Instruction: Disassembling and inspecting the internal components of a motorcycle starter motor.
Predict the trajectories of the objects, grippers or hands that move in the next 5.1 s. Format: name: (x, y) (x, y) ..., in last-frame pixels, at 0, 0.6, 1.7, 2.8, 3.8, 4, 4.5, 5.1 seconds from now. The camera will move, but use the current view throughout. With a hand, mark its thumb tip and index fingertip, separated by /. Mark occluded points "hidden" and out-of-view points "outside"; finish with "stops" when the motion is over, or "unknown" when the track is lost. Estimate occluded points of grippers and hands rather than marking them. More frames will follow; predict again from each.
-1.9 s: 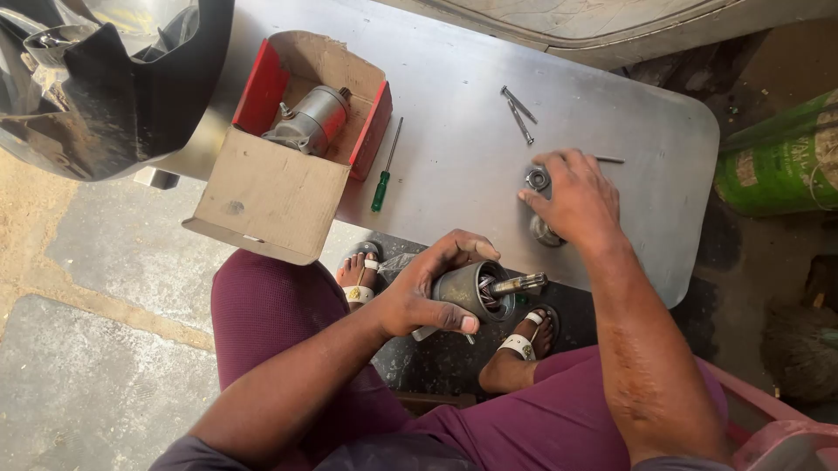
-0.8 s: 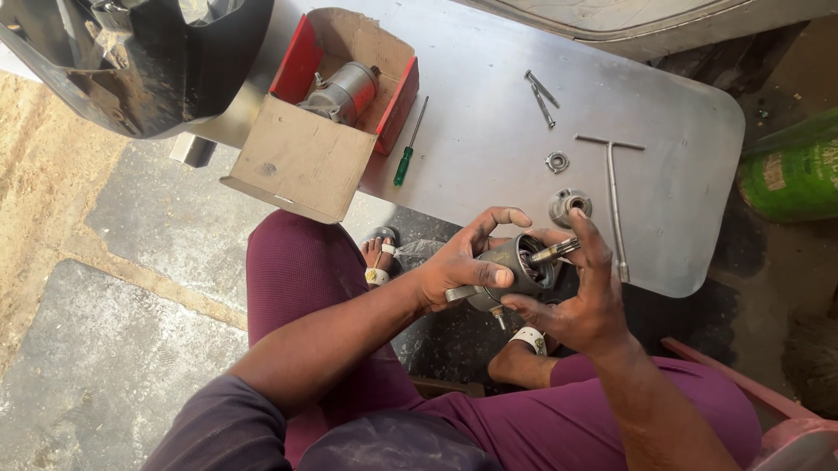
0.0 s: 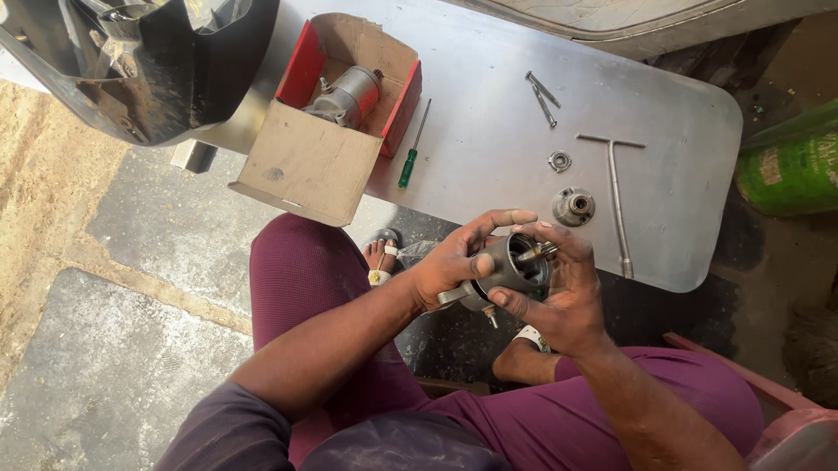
starter motor end housing with brushes: (471, 290) (498, 282) (480, 276) (469, 281) (505, 263) (503, 267) (507, 260) (505, 255)
cylindrical metal motor casing: (509, 266) (546, 249) (628, 183) (638, 161) (611, 158) stops
armature with splined shaft: (528, 256) (566, 241) (509, 242) (500, 244) (527, 264) (527, 262) (525, 259) (521, 250)
T-handle socket wrench: (617, 201) (617, 201) (617, 201) (693, 132) (649, 178) stops
left hand: (485, 268)/(529, 215) (512, 277)/(533, 241) (497, 247)/(514, 223) (487, 256)/(506, 228) (508, 216)/(542, 225) (511, 217)/(547, 247) (508, 207)/(541, 244) (505, 201)/(538, 238)
right hand: (499, 300)/(541, 232) (533, 282)/(584, 207) (602, 194)/(659, 151) (613, 178)/(657, 126) (544, 280)/(557, 258) (547, 279)/(557, 256) (556, 269)/(568, 251) (564, 259)/(578, 237)

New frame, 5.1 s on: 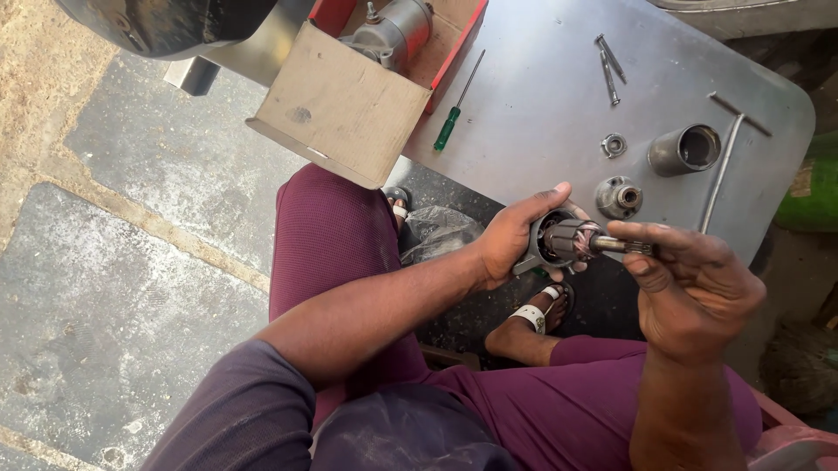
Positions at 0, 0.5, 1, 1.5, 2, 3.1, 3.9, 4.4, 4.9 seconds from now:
starter motor end housing with brushes: (550, 241) (544, 238) (543, 240) (542, 237) (545, 236) (543, 224) (549, 220) (542, 212) (535, 234)
armature with splined shaft: (576, 239) (570, 235) (569, 240) (569, 238) (571, 235) (573, 218) (582, 219) (642, 230) (754, 190)
left hand: (561, 182)/(589, 227) (554, 182)/(579, 222) (554, 184)/(583, 224) (555, 181)/(584, 221) (552, 179)/(586, 217) (543, 170)/(570, 198) (561, 174)/(581, 208) (550, 169)/(566, 198) (550, 183)/(570, 224)
right hand: (633, 258)/(657, 236) (628, 245)/(642, 216) (618, 256)/(629, 232) (623, 261)/(628, 232) (630, 250)/(635, 209) (607, 229)/(647, 186) (647, 225)/(677, 203) (738, 246)/(784, 236) outside

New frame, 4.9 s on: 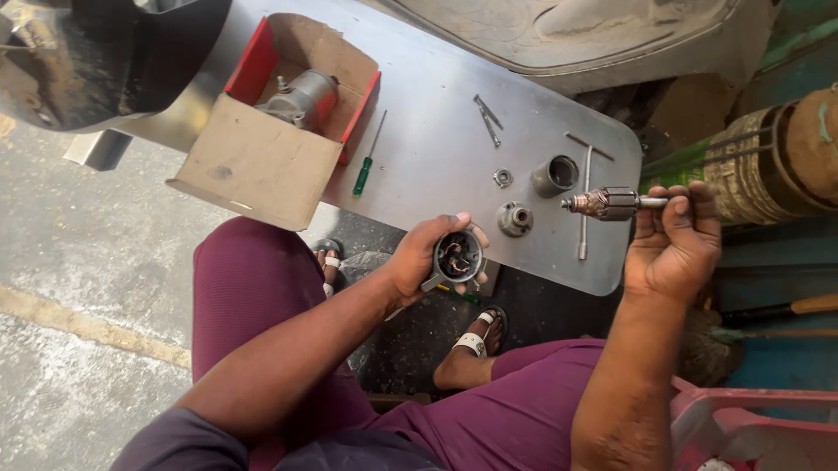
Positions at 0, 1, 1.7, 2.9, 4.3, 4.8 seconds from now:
starter motor end housing with brushes: (457, 256) (471, 263) (467, 260) (468, 260) (475, 266) (477, 276)
armature with splined shaft: (610, 203) (537, 230) (521, 230) (547, 215) (547, 222) (547, 222)
left hand: (461, 213)/(483, 245) (492, 236)/(489, 238) (486, 235)/(486, 237) (456, 213)/(490, 237) (480, 218)/(497, 245) (491, 223)/(502, 262)
right hand: (680, 197)/(697, 185) (597, 213)/(606, 198) (575, 224)/(579, 208) (573, 225)/(584, 213) (488, 266)/(495, 259) (500, 260)/(503, 258)

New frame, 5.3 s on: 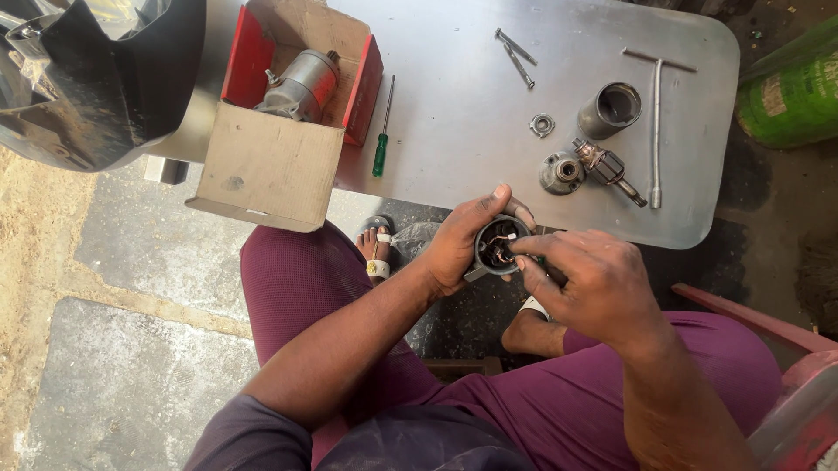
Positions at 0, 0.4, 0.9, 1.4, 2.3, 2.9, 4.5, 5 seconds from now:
starter motor end housing with brushes: (500, 245) (497, 242) (488, 236) (484, 234) (408, 203) (395, 167) (491, 122) (503, 132)
left hand: (496, 184)/(531, 224) (492, 184)/(520, 218) (476, 175)/(516, 212) (466, 182)/(507, 207) (374, 160)/(418, 174) (370, 136)/(416, 141) (483, 75)/(511, 92) (492, 78)/(527, 98)
right hand: (519, 267)/(519, 251) (496, 271)/(496, 238) (566, 236)/(569, 225) (749, 166)/(757, 163) (432, 280)/(433, 256) (485, 253)/(494, 229) unknown

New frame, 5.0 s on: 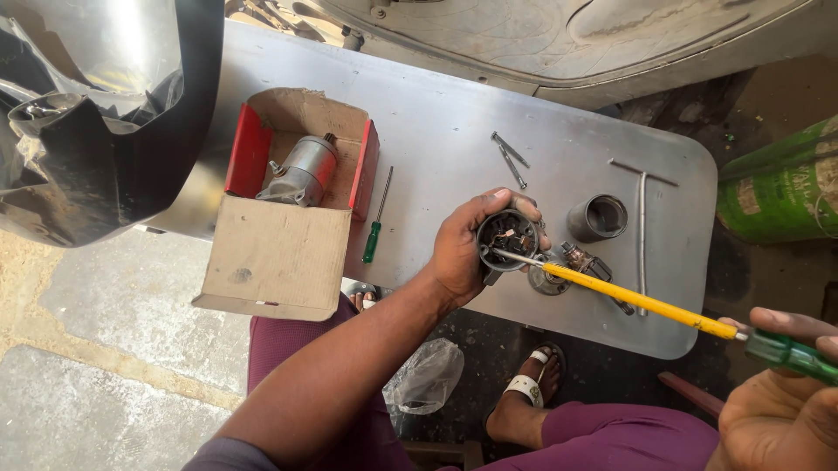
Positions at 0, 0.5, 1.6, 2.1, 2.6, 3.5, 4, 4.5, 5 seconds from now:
starter motor end housing with brushes: (507, 242) (513, 240) (514, 259) (512, 255) (508, 251) (505, 267) (505, 259) (495, 243) (498, 247)
long yellow screwdriver with green handle: hidden (684, 333) (641, 346) (629, 342) (619, 356) (618, 307) (591, 296) (617, 256) (622, 286)
left hand: (499, 191)/(532, 213) (504, 191)/(536, 213) (509, 216)/(535, 235) (507, 210)/(532, 229) (497, 209)/(527, 226) (507, 224)/(532, 247) (505, 216)/(533, 239) (490, 200)/(522, 223) (497, 202)/(527, 224)

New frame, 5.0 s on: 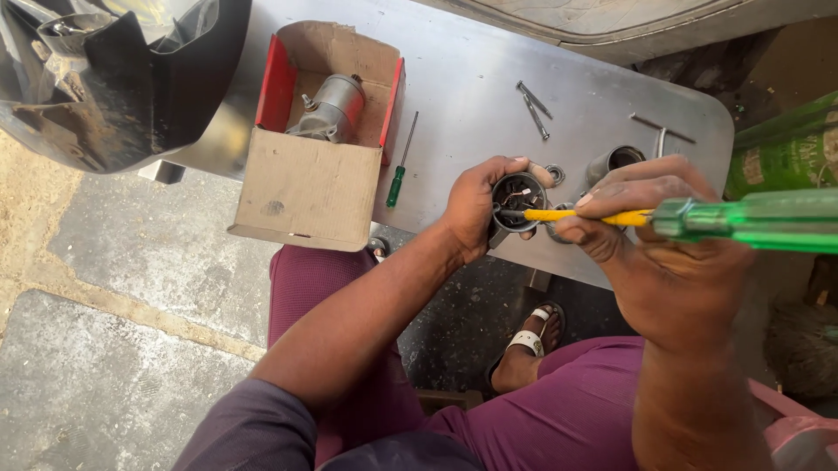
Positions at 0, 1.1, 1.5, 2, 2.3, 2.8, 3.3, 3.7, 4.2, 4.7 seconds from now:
long yellow screwdriver with green handle: (661, 218) (657, 206) (666, 183) (648, 191) (655, 174) (663, 198) (654, 210) (665, 190) (659, 209) (656, 206)
right hand: (561, 225)/(591, 192) (563, 216)/(592, 185) (582, 207)/(606, 174) (578, 207)/(613, 178) (581, 208)/(620, 165) (582, 209)/(596, 186) (568, 213)/(597, 193) (584, 212)/(603, 172) (589, 217)/(598, 181) (584, 214)/(605, 174)

